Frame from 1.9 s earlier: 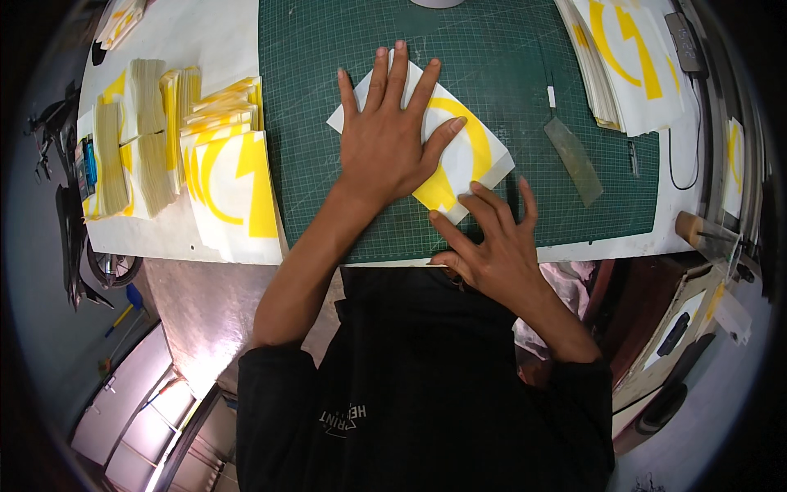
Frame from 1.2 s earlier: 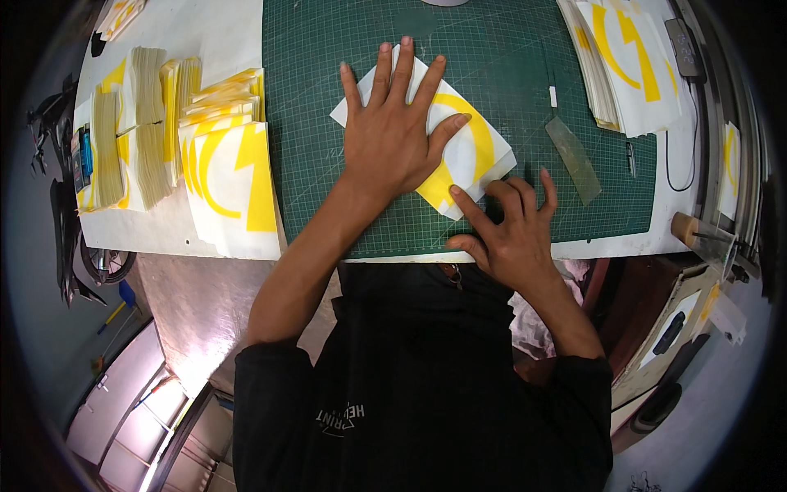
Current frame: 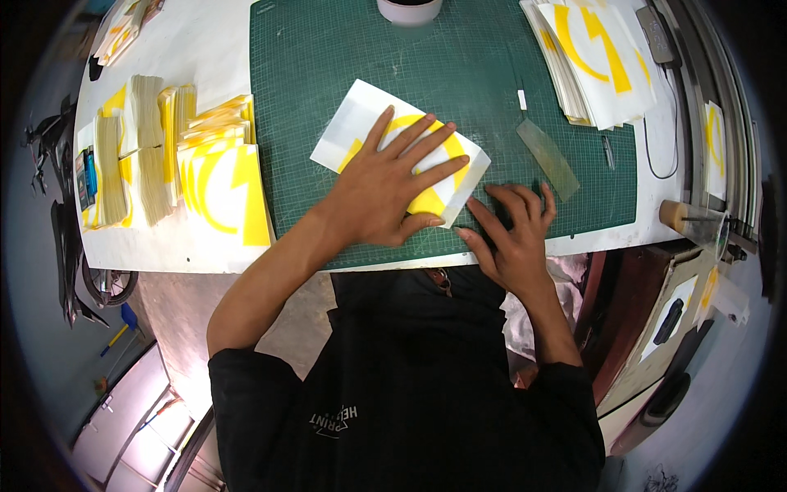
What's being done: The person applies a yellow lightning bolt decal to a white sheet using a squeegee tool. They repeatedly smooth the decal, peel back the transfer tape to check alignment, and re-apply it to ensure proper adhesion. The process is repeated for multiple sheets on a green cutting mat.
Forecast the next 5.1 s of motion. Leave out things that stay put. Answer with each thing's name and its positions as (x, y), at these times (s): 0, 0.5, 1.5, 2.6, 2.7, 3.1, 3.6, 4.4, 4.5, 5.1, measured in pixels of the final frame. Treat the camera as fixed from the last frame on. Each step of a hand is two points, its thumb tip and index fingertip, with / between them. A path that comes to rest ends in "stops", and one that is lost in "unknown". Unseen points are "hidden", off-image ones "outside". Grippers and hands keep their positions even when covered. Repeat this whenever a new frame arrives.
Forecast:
white sheet with yellow lightning logo: (401, 153) (396, 152) (396, 151) (395, 150) (397, 148) (390, 174) (360, 207) (224, 192) (224, 186) (215, 198)
left hand: (441, 217)/(466, 162) (439, 202)/(461, 146) (435, 211)/(463, 160) (436, 193)/(460, 147) (435, 181)/(457, 133) (432, 202)/(435, 145) (347, 191)/(338, 175) (266, 181)/(213, 168) (267, 177)/(214, 163) (361, 235)/(334, 202)
right hand: (461, 233)/(471, 203) (455, 227)/(449, 196) (440, 252)/(445, 213) (471, 201)/(493, 175) (458, 207)/(484, 176) (454, 208)/(475, 169) (486, 197)/(505, 168) (493, 230)/(500, 214) (498, 231)/(505, 216) (579, 116)/(587, 103)

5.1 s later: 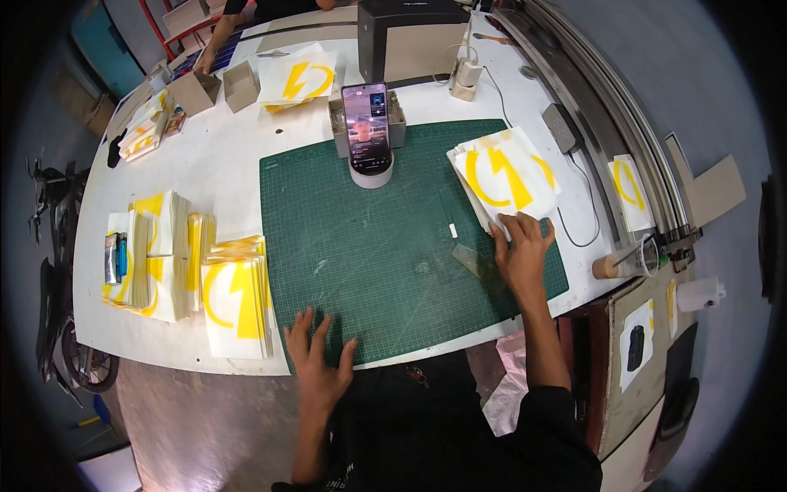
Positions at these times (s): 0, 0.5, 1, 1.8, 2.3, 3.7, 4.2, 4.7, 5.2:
white sheet with yellow lightning logo: (507, 177) (433, 226) (364, 324) (382, 342) (388, 337) (392, 331) (371, 277) (371, 264) (368, 259)
left hand: (349, 345)/(327, 319) (365, 335)/(349, 300) (309, 323)/(327, 319) (328, 338)/(347, 340) (333, 335)/(350, 336) (356, 329)/(362, 324) (337, 301)/(338, 276) (334, 290)/(337, 298) (335, 284)/(332, 285)
right hand: (500, 228)/(503, 216) (467, 291)/(460, 287) (424, 353)/(417, 341) (428, 321)/(429, 314) (443, 315)/(448, 313) (440, 311)/(413, 305) (418, 301)/(422, 286) (409, 283)/(412, 270) (410, 267)/(414, 266)

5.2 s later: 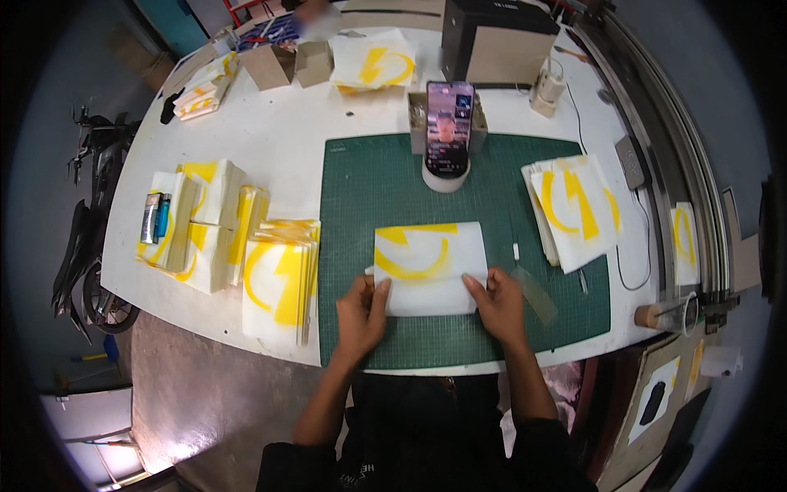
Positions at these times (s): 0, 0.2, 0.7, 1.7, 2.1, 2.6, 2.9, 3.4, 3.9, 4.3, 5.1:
white sheet with yellow lightning logo: (429, 268) (429, 266) (425, 265) (427, 272) (426, 277) (426, 277) (428, 279) (430, 289) (429, 288) (430, 288) (428, 302)
left hand: (387, 285)/(384, 284) (386, 290)/(371, 271) (418, 322)/(418, 295) (409, 330)/(418, 309) (418, 351)/(411, 317) (414, 350)/(407, 316) (450, 348)/(441, 314) (413, 337)/(425, 310) (417, 338)/(411, 256) (399, 345)/(402, 249) (407, 324)/(416, 303)
right hand: (466, 281)/(469, 281) (464, 272)/(472, 269) (463, 308)/(463, 289) (458, 322)/(454, 309) (452, 338)/(457, 317) (468, 345)/(470, 322) (468, 349)/(471, 328) (448, 329)/(447, 295) (451, 343)/(452, 256) (429, 346)/(415, 254) (456, 326)/(452, 309)

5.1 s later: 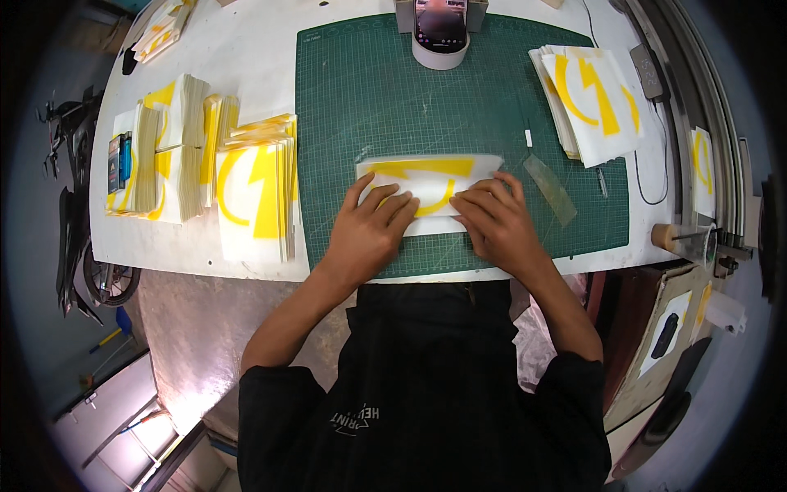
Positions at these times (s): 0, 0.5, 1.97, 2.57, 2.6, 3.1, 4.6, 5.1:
white sheet with yellow lightning logo: (428, 196) (427, 195) (426, 194) (430, 203) (430, 203) (427, 207) (438, 194) (455, 193)
translucent plastic squeegee: (550, 189) (550, 189) (550, 189) (550, 189) (550, 189) (550, 189) (559, 186) (442, 205)
left hand: (405, 223)/(414, 197) (414, 258)/(412, 223) (448, 261)/(436, 211) (464, 279)/(453, 223) (462, 276)/(453, 223) (428, 232)/(422, 185) (433, 223)/(392, 165) (438, 240)/(408, 187)
right hand: (462, 224)/(456, 202) (453, 255)/(455, 227) (484, 244)/(492, 212) (442, 161)/(451, 160) (442, 161)/(451, 161) (445, 165)/(453, 161) (551, 201)/(574, 186) (465, 236)/(465, 215)

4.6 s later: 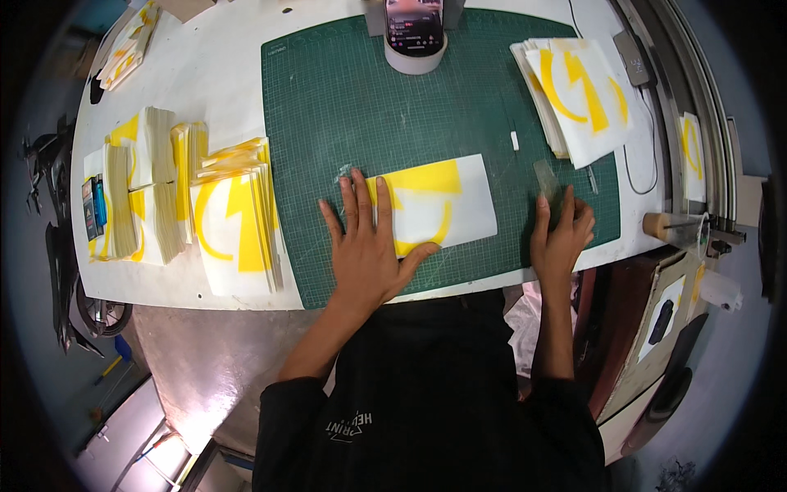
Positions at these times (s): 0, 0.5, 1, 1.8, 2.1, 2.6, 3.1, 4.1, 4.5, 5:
white sheet with yellow lightning logo: (424, 207) (442, 203) (440, 204) (444, 202) (448, 209) (437, 205) (439, 201) (415, 192) stops
translucent plastic squeegee: (548, 188) (429, 220) (405, 190) (407, 258) (437, 285) (445, 267) (440, 263) (514, 220) (494, 256) (472, 279)
left hand: (421, 236)/(374, 181) (427, 253)/(393, 201) (427, 254)/(390, 200) (436, 171)/(440, 156) (431, 205)/(434, 161) (438, 225)/(442, 183) (435, 227)/(442, 186) (441, 243)/(437, 188) (437, 237)/(448, 194) (414, 251)/(452, 215)
right hand: (540, 202)/(564, 185) (456, 247)/(454, 227) (433, 219)/(425, 189) (438, 255)/(432, 241) (460, 294)/(456, 288) (466, 283)/(462, 276) (466, 274)/(460, 263) (526, 227)/(535, 215) (497, 258)/(508, 231) (459, 280)/(470, 232)

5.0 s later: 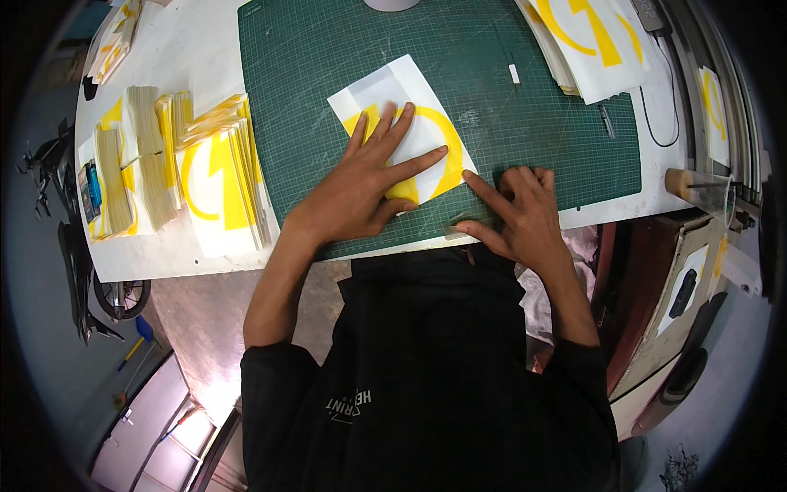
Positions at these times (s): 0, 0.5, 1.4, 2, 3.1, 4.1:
white sheet with yellow lightning logo: (402, 133) (401, 133) (380, 140) (379, 140) (378, 140) (367, 173)
translucent plastic squeegee: (473, 229) (473, 229) (473, 229) (494, 172) (468, 191) (526, 127)
left hand: (408, 199)/(446, 156) (400, 200)/(443, 181) (424, 197)/(449, 163) (420, 195)/(450, 163) (412, 192)/(449, 163) (414, 176)/(395, 120)
right hand: (460, 231)/(469, 176) (458, 229)/(467, 173) (463, 205)/(469, 147) (484, 189)/(508, 170) (455, 213)/(481, 195) (433, 204)/(438, 170)

